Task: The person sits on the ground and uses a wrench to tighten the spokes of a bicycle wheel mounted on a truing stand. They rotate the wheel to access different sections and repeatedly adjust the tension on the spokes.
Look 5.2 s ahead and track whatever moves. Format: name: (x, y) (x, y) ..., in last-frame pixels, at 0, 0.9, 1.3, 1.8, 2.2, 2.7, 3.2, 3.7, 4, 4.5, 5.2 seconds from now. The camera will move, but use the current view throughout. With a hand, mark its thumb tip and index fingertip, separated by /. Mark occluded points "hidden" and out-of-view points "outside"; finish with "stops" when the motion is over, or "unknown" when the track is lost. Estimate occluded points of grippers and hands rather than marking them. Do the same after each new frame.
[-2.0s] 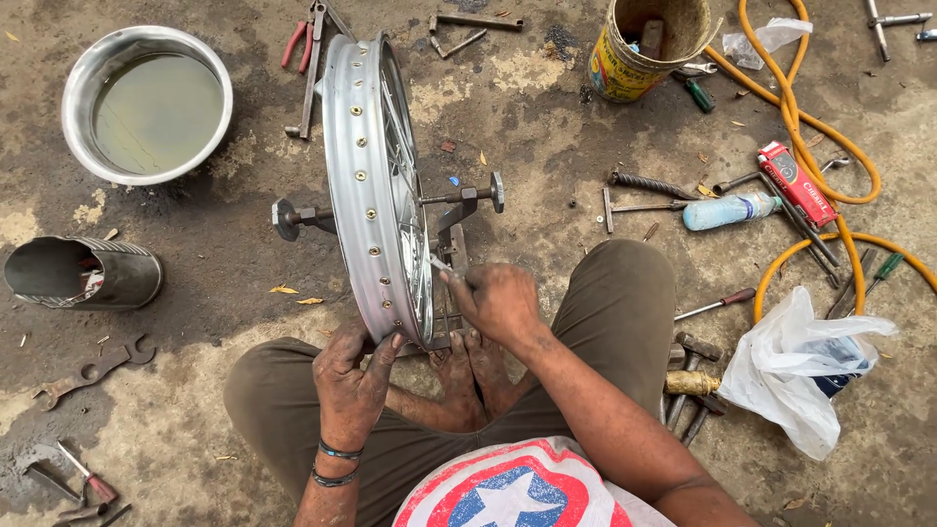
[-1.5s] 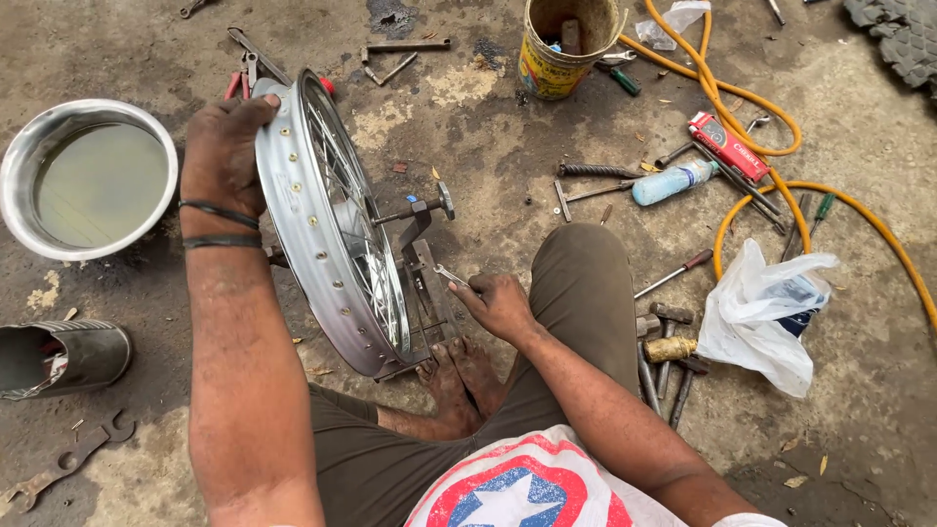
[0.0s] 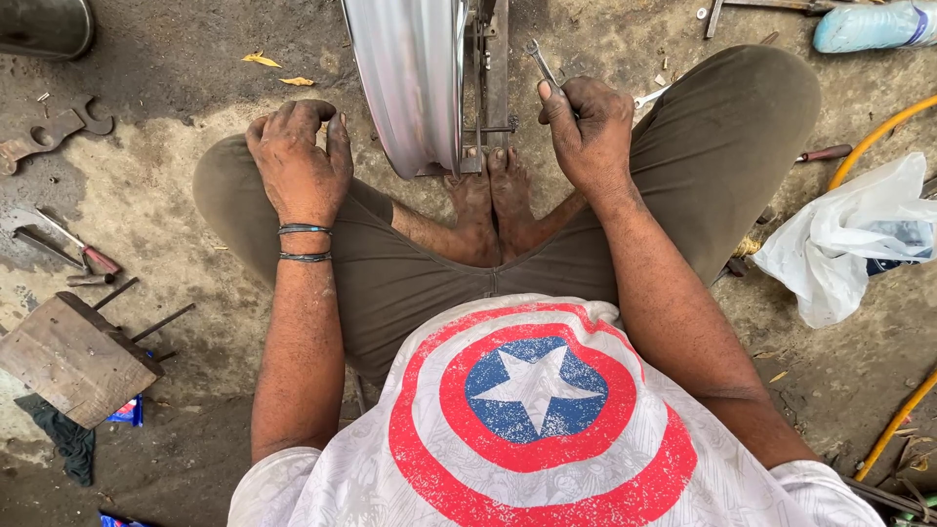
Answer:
small metal spoke wrench: (545, 70) (517, 114) (517, 109) (525, 112) stops
left hand: (336, 119)/(329, 114) (341, 119)/(335, 115) (346, 117)/(338, 114) (402, 174)/(386, 134) (434, 190)/(413, 151) (440, 183)/(432, 168) (436, 189)/(425, 172) (423, 159)/(348, 89) (427, 159)/(354, 90) (431, 163)/(363, 98) (433, 166)/(369, 99)
right hand: (542, 85)/(549, 115) (508, 136)/(516, 134) (510, 135)/(516, 132) (497, 152)/(526, 141) stops

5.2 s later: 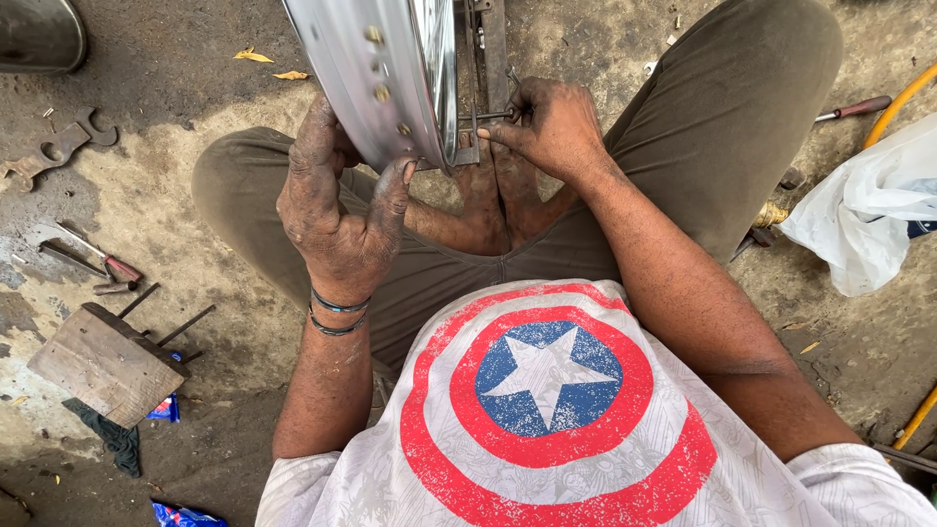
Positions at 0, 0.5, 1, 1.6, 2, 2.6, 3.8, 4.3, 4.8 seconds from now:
silver spoked wheel: (376, 66) (374, 67) (373, 69) (375, 70) (374, 65) (375, 66) outside outside outside
left hand: (411, 163)/(332, 98) (411, 163)/(332, 102) (413, 165)/(340, 106) (412, 162)/(341, 104) (404, 156)/(339, 106) (412, 174)/(392, 146) (407, 178)/(388, 158) (405, 186)/(384, 150) (406, 193)/(385, 172)
right hand: (484, 136)/(521, 119) (484, 135)/(521, 118) (483, 134)/(519, 115) (483, 136)/(520, 117) (482, 134)/(519, 118) (485, 138)/(523, 118) (449, 152)/(442, 138) (450, 148)/(444, 144) (449, 174)/(424, 136)

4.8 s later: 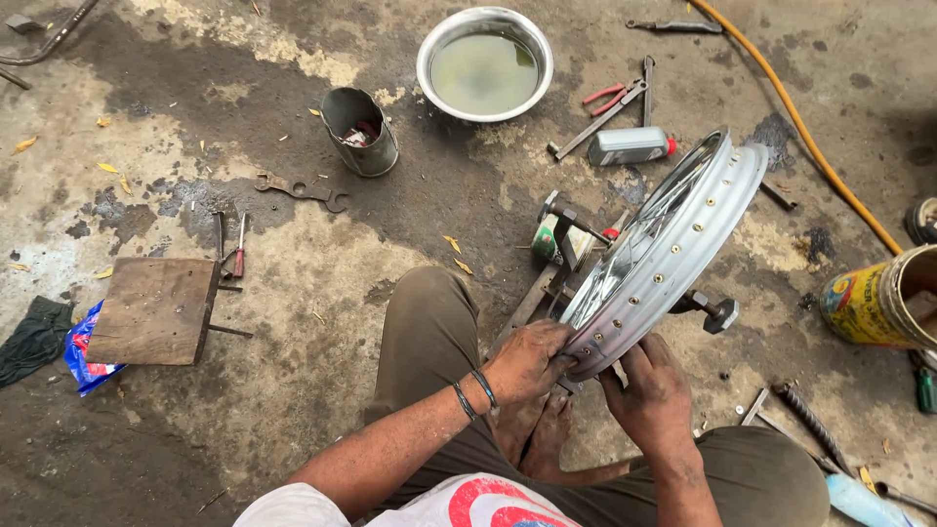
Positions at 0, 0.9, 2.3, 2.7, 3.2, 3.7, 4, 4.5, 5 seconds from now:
silver spoked wheel: (662, 252) (670, 264) (692, 320) (692, 320) (692, 320) (692, 320) (692, 320) (675, 323) (669, 325)
small metal spoke wrench: hidden (666, 378) (684, 368) (683, 367) (697, 363) (660, 359) (665, 360) stops
left hand: (572, 362)/(571, 342) (707, 161)/(679, 171) outside outside (572, 405)/(574, 408) (543, 297)/(532, 303) (553, 305)/(541, 307) (572, 381)/(582, 362) (573, 371)/(580, 360)
right hand: (606, 372)/(615, 342) (660, 371)/(664, 399) (681, 370)/(690, 409) (680, 369)/(688, 411) (693, 375)/(671, 386) (660, 370)/(645, 389) (664, 370)/(646, 391) stops

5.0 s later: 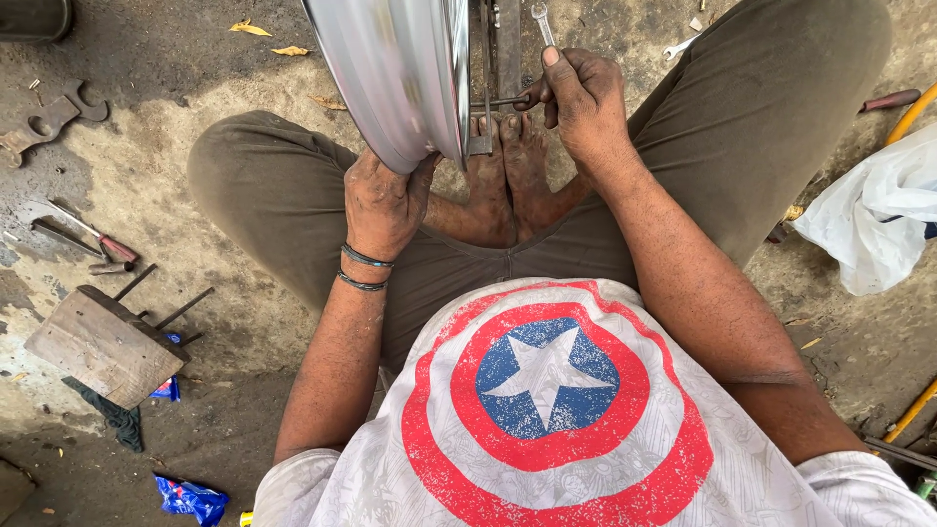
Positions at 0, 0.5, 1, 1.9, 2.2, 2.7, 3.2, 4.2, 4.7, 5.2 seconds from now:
silver spoked wheel: (392, 66) (395, 55) (429, 54) (419, 57) (421, 57) (420, 59) (393, 63) (429, 73) (349, 97) outside
small metal spoke wrench: (545, 31) (543, 28) (541, 33) (544, 32) (545, 31) (543, 34) (541, 33) (523, 66) (452, 121) (456, 106)
left hand: (435, 155)/(428, 139) (431, 158)/(423, 145) (427, 156)/(376, 117) (427, 155)/(391, 138) (428, 153)/(393, 134) (428, 152)/(396, 134) (424, 161)/(417, 144) (422, 156)/(404, 140) (410, 148)/(394, 120) (426, 172)/(392, 107)
right hand: (551, 51)/(546, 93) (548, 50)/(546, 93) (545, 56)/(546, 101) (548, 53)/(548, 98) (549, 53)/(548, 100) (547, 55)/(548, 101) (546, 54)/(550, 101) (528, 80)/(531, 69) (439, 130)/(442, 112) (462, 117)/(462, 96)

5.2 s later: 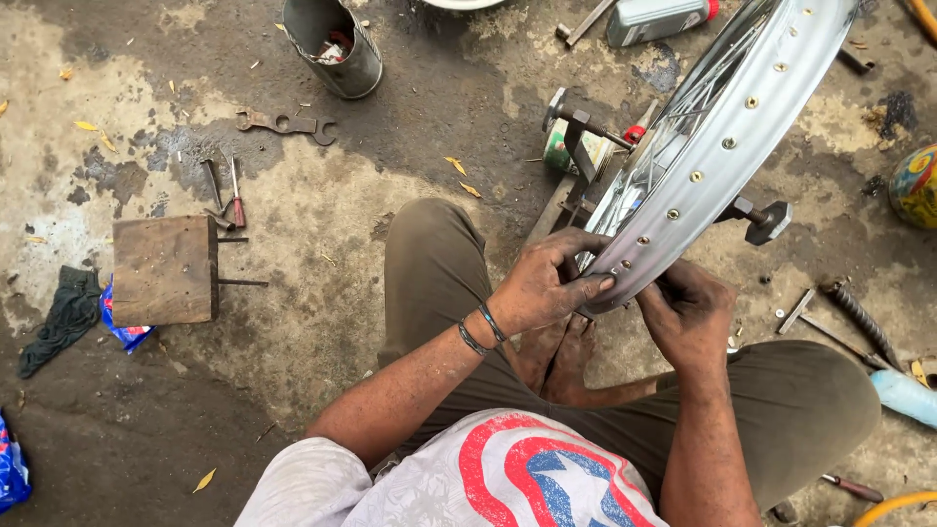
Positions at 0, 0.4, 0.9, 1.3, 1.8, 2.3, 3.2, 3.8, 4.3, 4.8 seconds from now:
silver spoked wheel: (710, 146) (686, 152) (688, 161) (662, 193) (647, 194) (647, 198) (686, 153) (685, 138) (692, 161) (642, 205)
small metal spoke wrench: (654, 265) (666, 260) (682, 252) (634, 286) (651, 266) (668, 245) (698, 259) (715, 266) (721, 292) (731, 280)
left hand: (607, 289)/(605, 243) (603, 292)/(598, 247) (600, 278)/(599, 251) (607, 275)/(600, 264) (599, 281)/(601, 254) (601, 277)/(599, 236) (599, 289)/(599, 257) (610, 261)/(607, 236) (797, 17)/(752, 50) (550, 191)/(552, 183)
right hand: (640, 274)/(644, 264) (630, 274)/(633, 274) (664, 242)/(672, 233) (640, 281)/(633, 286) (645, 260)/(654, 249) (689, 258)/(687, 259) (639, 281)/(646, 275) (713, 278)/(702, 312) (726, 300)/(715, 330) (734, 291)/(709, 320)

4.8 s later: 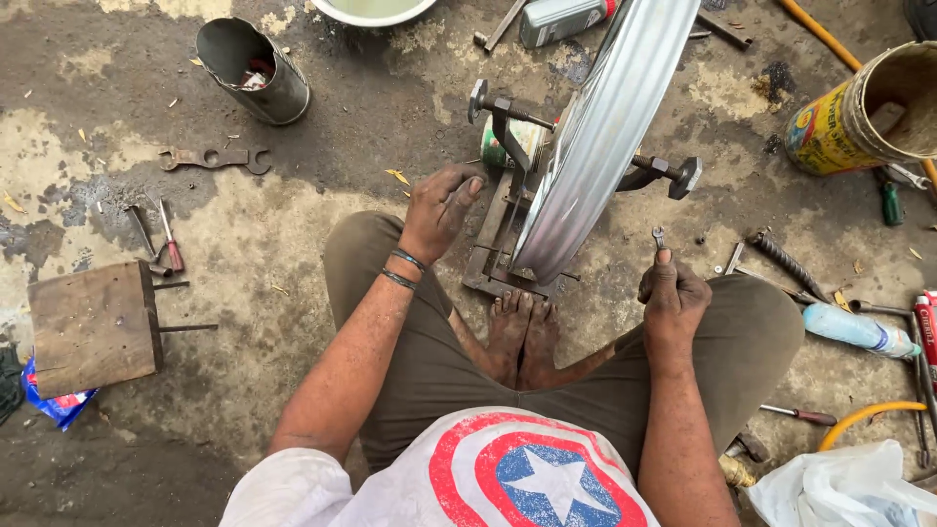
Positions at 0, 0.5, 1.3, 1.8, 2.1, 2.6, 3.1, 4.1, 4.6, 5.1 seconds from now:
silver spoked wheel: (608, 129) (608, 129) (608, 129) (608, 129) (608, 129) (608, 129) (560, 182) (554, 181) (544, 184) (606, 166)
small metal spoke wrench: (659, 242) (690, 246) (606, 209) (578, 247) stops
left hand: (478, 181)/(479, 175) (504, 205)/(501, 198) (487, 150)/(481, 152) (494, 161)/(490, 162) (494, 167)/(494, 163) (493, 167)/(496, 166) (518, 250)/(522, 219) (537, 254)/(538, 238) (531, 254)/(534, 241) (552, 194)/(512, 111)
right hand: (663, 251)/(647, 283) (692, 258)/(685, 247) (596, 217)/(603, 219) (583, 259)/(581, 248) (576, 260)/(575, 248) (573, 256)/(583, 258) (573, 255)/(576, 251) stops

